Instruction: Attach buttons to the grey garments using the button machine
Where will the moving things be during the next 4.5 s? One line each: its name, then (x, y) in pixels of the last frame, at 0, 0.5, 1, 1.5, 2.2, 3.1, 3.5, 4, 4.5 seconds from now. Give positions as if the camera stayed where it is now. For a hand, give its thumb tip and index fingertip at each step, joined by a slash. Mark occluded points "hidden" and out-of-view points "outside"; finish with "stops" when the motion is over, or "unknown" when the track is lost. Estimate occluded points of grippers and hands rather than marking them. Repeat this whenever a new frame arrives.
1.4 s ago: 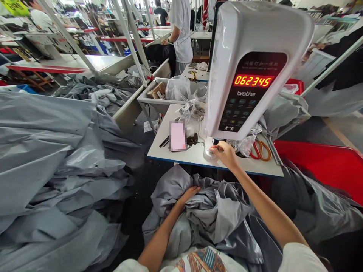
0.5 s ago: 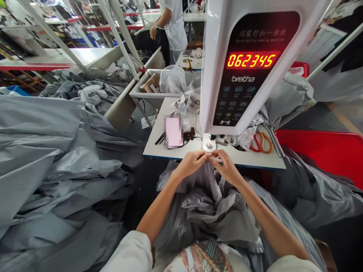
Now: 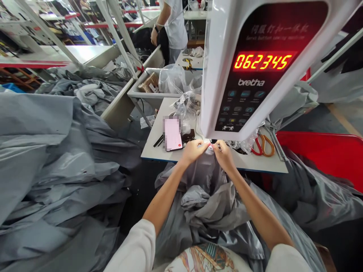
left hand: (209, 144)/(202, 150) (207, 144)/(203, 149) (211, 149)/(210, 145) stops
right hand: (213, 143)/(213, 147) (214, 144)/(215, 148) (214, 144)/(213, 145) (235, 146)/(231, 143) (250, 141)/(248, 143) (243, 142)/(245, 146) (245, 142)/(246, 146) (245, 143)/(243, 145) (246, 146)/(242, 145)

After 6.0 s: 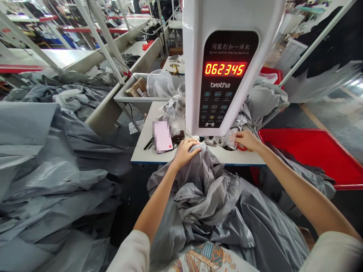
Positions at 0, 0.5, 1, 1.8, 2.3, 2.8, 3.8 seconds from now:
right hand: (232, 139)/(231, 141) (213, 149)/(210, 150) (199, 144)/(199, 147) (202, 145)/(199, 146) (200, 147)/(197, 147) (199, 146)/(198, 145) (198, 146)/(200, 146)

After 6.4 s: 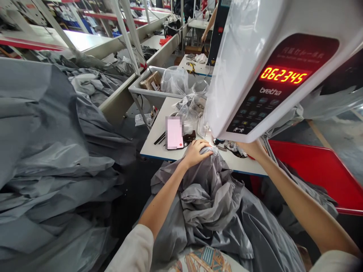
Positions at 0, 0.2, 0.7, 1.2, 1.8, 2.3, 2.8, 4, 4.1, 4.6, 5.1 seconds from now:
right hand: (232, 140)/(233, 139) (230, 144)/(228, 144) (215, 147)/(215, 149) (214, 149)/(213, 150) (215, 156)/(208, 151) (215, 158)/(207, 150) (216, 148)/(217, 148) stops

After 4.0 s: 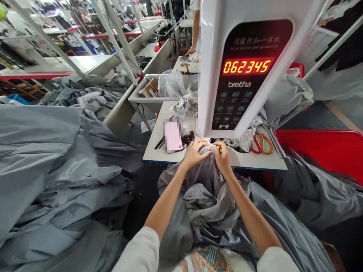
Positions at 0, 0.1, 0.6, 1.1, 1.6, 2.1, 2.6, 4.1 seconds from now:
grey garment: (209, 200) (209, 200) (208, 200) (209, 200) (209, 200) (210, 200) (210, 199) (216, 223)
left hand: (211, 152)/(209, 146) (211, 152)/(209, 146) (211, 152)/(209, 146) (211, 152)/(209, 146) (211, 152)/(209, 146) (206, 145)/(204, 148) (206, 140)/(204, 144) (204, 207)/(215, 201)
right hand: (215, 147)/(214, 145) (215, 147)/(213, 145) (215, 146)/(214, 145) (216, 147)/(214, 144) (215, 147)/(213, 145) (217, 144)/(216, 147) (218, 140)/(217, 143) (232, 210)/(225, 219)

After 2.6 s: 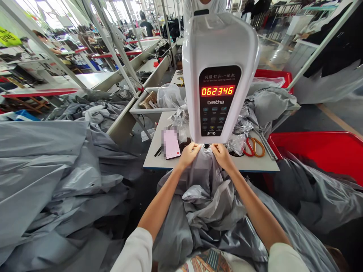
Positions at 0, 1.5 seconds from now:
grey garment: (206, 201) (209, 220)
left hand: (201, 146)/(200, 150) (198, 205)/(207, 199)
right hand: (211, 145)/(212, 148) (223, 208)/(217, 215)

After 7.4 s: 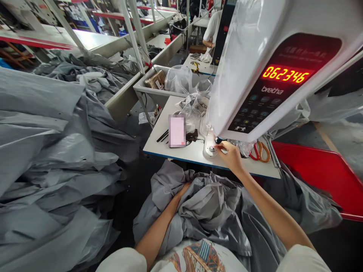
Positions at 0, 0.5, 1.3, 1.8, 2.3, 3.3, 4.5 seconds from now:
grey garment: hidden hidden (205, 206) (211, 200) stops
right hand: (216, 147)/(215, 148) (217, 152)/(210, 151) (211, 177)/(206, 176) (223, 156)/(221, 162) (218, 145)/(217, 148) (218, 147)/(219, 145) (246, 147)/(242, 147)

